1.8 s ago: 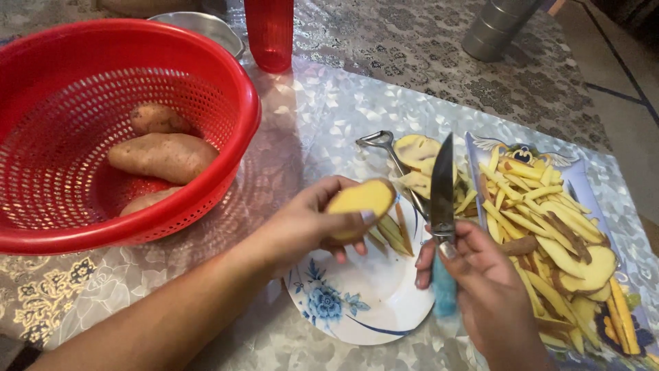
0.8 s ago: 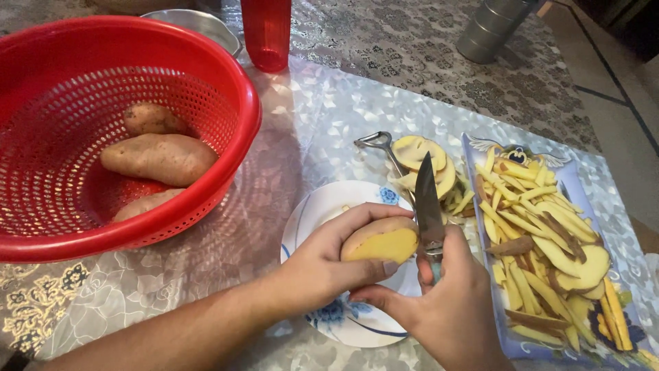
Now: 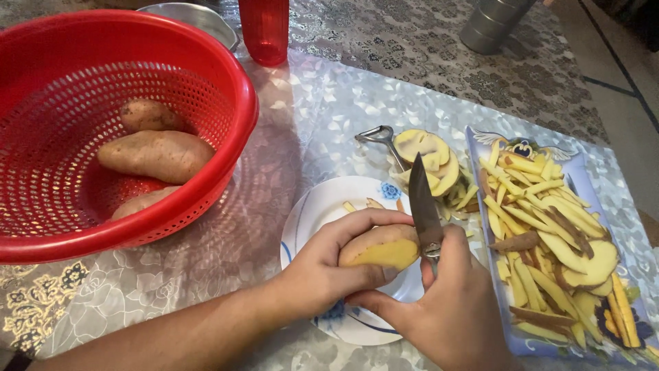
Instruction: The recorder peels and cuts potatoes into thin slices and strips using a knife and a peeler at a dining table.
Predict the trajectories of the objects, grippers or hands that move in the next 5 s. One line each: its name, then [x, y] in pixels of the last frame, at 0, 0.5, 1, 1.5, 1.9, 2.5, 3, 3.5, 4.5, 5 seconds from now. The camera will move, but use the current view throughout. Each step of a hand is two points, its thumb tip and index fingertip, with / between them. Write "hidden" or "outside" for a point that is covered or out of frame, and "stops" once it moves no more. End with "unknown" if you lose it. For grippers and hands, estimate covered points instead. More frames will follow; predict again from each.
knife with light blue handle: [429, 235] [414, 244] [407, 244] [390, 217] [375, 217] [350, 232] [336, 254] [324, 251] [335, 264] [329, 249]
cut potato chunk: [380, 249] [382, 246] [377, 248] [371, 254] [366, 254] [363, 254] [365, 248] [354, 224] [368, 230] [352, 235]
oval potato slice: hidden hidden hidden hidden hidden hidden [373, 258] [363, 250] [376, 253] [364, 239]
left hand: [385, 277]/[409, 223] [385, 271]/[402, 219] [383, 277]/[403, 217] [351, 213]/[408, 210] [345, 220]/[394, 211] [351, 221]/[394, 215] [352, 213]/[398, 210] [333, 222]/[366, 197] [359, 213]/[385, 201] [340, 202]/[363, 185]
right hand: [353, 302]/[422, 245] [350, 298]/[412, 246] [356, 299]/[399, 243] [347, 303]/[387, 225] [333, 303]/[385, 220] [338, 300]/[363, 251] [344, 299]/[351, 277] [344, 295]/[350, 270] [346, 297]/[357, 289] [345, 293]/[354, 294]

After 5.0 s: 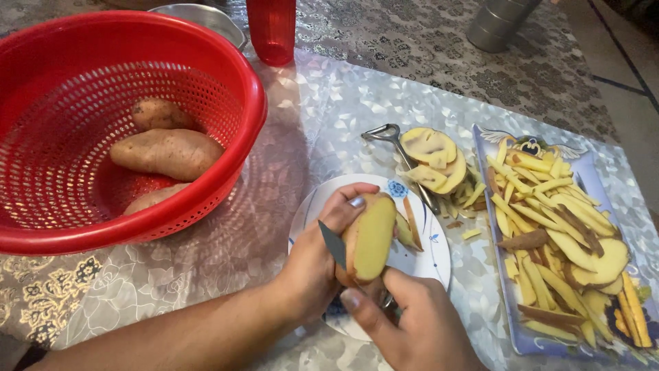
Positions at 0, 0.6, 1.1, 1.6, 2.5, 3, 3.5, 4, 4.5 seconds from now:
knife with light blue handle: [337, 249] [425, 246] [412, 244] [420, 241] [426, 270] [398, 258] [398, 260] [386, 253] [435, 301]
cut potato chunk: [360, 235] [365, 235] [352, 197] [352, 206] [347, 214] stops
oval potato slice: [373, 239] [391, 246] [390, 274] [375, 265] [385, 268] [384, 269] [385, 270] [382, 272] [380, 275]
left hand: [349, 202]/[371, 185] [367, 219]/[379, 191] [349, 199]/[342, 157] [342, 200]/[346, 174] [365, 314]/[366, 304] [370, 318]/[370, 295] [372, 316]/[370, 295] [375, 320]/[372, 301] [371, 325]/[368, 312]
right hand: [353, 293]/[362, 295] [378, 270]/[406, 240] [390, 276]/[398, 257] [408, 263]/[406, 244] [455, 301]/[424, 260] [455, 296]/[415, 262] [455, 292]/[418, 262] [445, 302]/[393, 254] [524, 348]/[454, 303]

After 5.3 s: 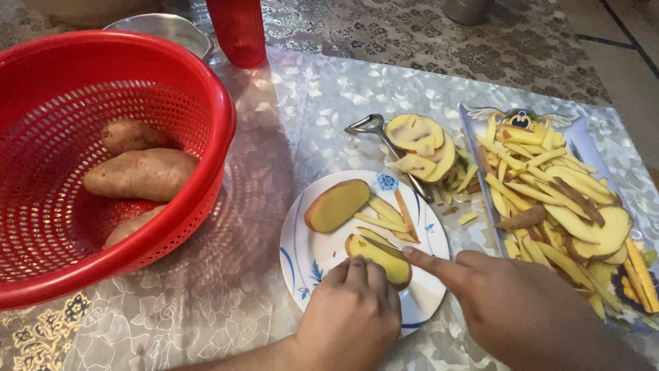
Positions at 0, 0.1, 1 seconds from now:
knife with light blue handle: [399, 255] [411, 261] [377, 248]
right hand: [467, 290]/[413, 250] [487, 296]/[423, 256] [437, 292]/[389, 246]

